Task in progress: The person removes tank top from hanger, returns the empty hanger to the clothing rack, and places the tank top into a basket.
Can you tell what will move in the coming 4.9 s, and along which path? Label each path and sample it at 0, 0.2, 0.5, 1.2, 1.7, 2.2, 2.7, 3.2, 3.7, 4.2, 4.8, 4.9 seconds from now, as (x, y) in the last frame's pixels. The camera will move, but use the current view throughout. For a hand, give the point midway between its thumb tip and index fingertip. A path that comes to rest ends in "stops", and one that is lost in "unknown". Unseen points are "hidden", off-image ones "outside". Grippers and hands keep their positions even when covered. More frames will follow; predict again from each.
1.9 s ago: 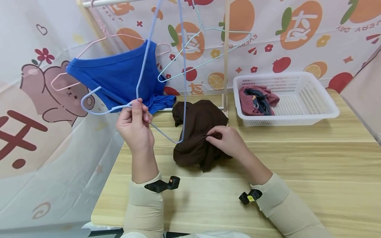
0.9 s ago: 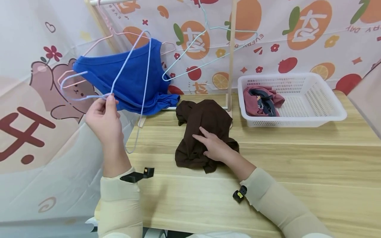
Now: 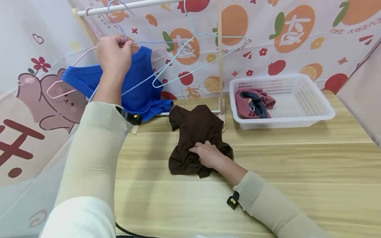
lavender-blue wire hanger: (136, 65) (142, 56) (149, 47) (161, 59) stops
brown tank top: (198, 139) (198, 140) (198, 141) (197, 140) (198, 141) (201, 147) (202, 153) (209, 140) (212, 141) (209, 135) stops
left hand: (119, 39) (124, 29) (129, 24) (139, 40) (170, 99) (191, 131) (192, 139) (192, 131) (199, 129) (185, 111) stops
right hand: (184, 155) (185, 156) (185, 158) (184, 156) (186, 157) (189, 161) (193, 161) (203, 143) (190, 136) (201, 128) stops

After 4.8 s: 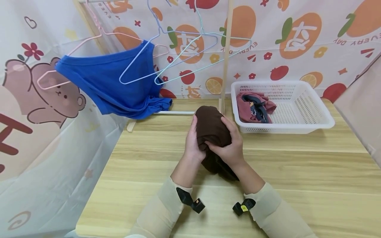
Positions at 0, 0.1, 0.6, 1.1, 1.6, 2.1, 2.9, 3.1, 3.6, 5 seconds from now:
brown tank top: (214, 134) (214, 134) (221, 140) (221, 140) (217, 128) (225, 125) (218, 133) (217, 129) (236, 120) (267, 108)
left hand: (189, 112) (186, 110) (208, 128) (208, 128) (196, 117) (204, 123) (203, 117) (198, 115) (217, 107) (247, 130)
right hand: (205, 130) (205, 130) (203, 136) (208, 131) (216, 123) (225, 121) (212, 122) (215, 122) (231, 116) (254, 105)

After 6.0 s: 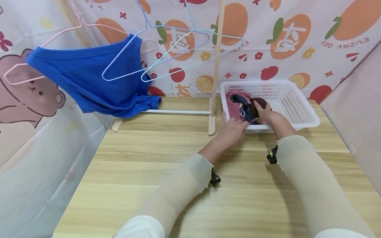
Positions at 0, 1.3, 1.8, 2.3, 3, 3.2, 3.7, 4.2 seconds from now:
left hand: (238, 128) (238, 128) (239, 127) (239, 127) (213, 124) (184, 123) (86, 73) unknown
right hand: (244, 109) (250, 108) (249, 103) (253, 99) (211, 74) (205, 67) (203, 69) unknown

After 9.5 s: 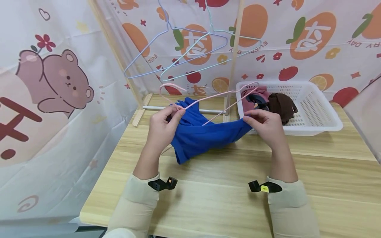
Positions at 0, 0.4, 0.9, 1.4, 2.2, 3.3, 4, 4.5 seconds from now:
pink wire hanger: (196, 116) (205, 116) (223, 111) (221, 111) (214, 93) (124, 78) (81, 85) (81, 68)
blue tank top: (202, 135) (203, 140) (204, 146) (204, 143) (204, 139) (198, 137) (200, 137) hidden
left hand: (173, 112) (186, 109) (205, 109) (202, 106) (185, 96) (84, 90) (45, 72) (59, 42)
right hand: (236, 115) (216, 125) (192, 132) (196, 135) (188, 139) (192, 135) (179, 158) unknown

